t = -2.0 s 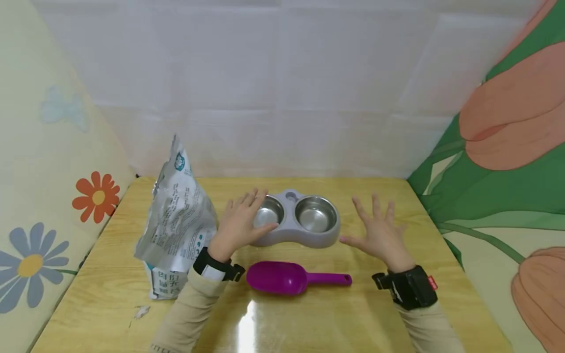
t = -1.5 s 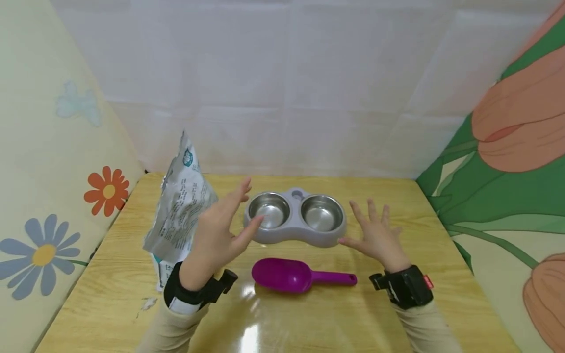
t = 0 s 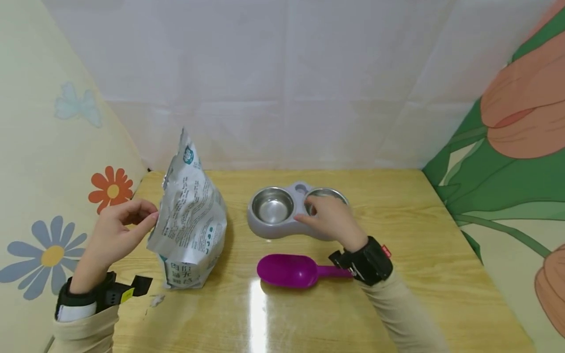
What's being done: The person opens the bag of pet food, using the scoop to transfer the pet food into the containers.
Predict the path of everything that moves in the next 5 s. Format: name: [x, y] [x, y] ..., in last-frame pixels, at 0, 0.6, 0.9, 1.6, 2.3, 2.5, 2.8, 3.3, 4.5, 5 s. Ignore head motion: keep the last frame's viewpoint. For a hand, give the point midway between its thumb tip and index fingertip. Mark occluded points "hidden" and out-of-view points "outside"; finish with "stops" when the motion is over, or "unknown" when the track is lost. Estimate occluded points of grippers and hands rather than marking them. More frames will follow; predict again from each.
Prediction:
left hand: [168, 216] [169, 218] [168, 220] [171, 226] [174, 226] [173, 226] [175, 224] [180, 224] [175, 218] [185, 188]
right hand: [311, 216] [244, 215] [200, 225] [181, 229] [184, 224] [186, 223] [190, 222] [193, 224] [199, 213] [197, 200]

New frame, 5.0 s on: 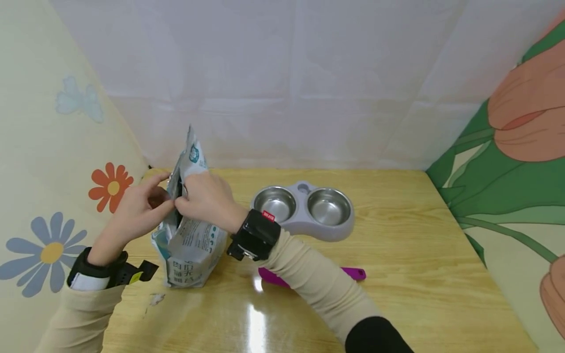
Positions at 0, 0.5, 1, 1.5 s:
left hand: [187, 187] [180, 184] [181, 183] [175, 183]
right hand: [199, 200] [207, 200] [208, 191] [208, 190]

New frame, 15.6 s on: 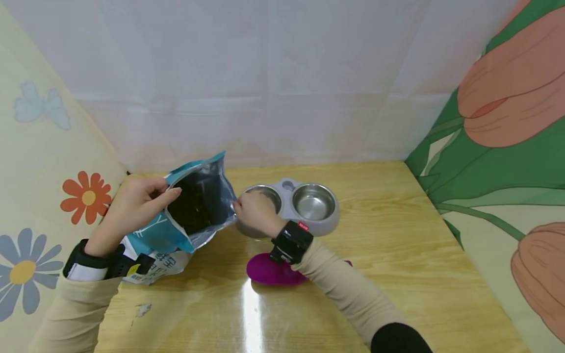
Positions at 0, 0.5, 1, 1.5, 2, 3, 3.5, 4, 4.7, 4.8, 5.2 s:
purple plastic scoop: [290, 269] [290, 269] [290, 269] [290, 269] [290, 269] [291, 269] [294, 259] [289, 231] [236, 207] [231, 208] [216, 213]
right hand: [250, 209] [250, 220] [252, 216] [289, 235] [321, 264] [324, 279] [330, 266] [327, 239] [277, 216] [269, 214] [243, 215]

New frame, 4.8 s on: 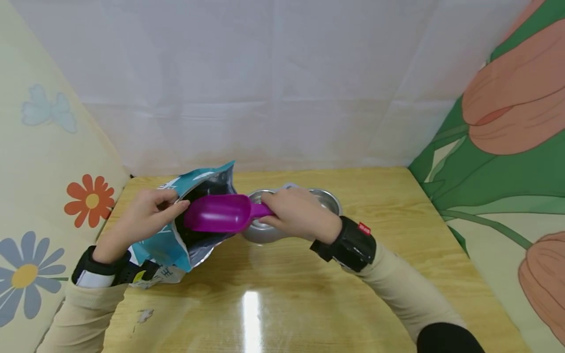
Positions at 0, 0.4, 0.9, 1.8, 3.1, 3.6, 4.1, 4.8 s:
purple plastic scoop: [235, 213] [220, 217] [209, 223] [198, 225] [185, 224] [182, 225] [184, 218] [203, 211]
right hand: [273, 219] [247, 220] [228, 214] [213, 218] [200, 222] [200, 224] [207, 220] [230, 214]

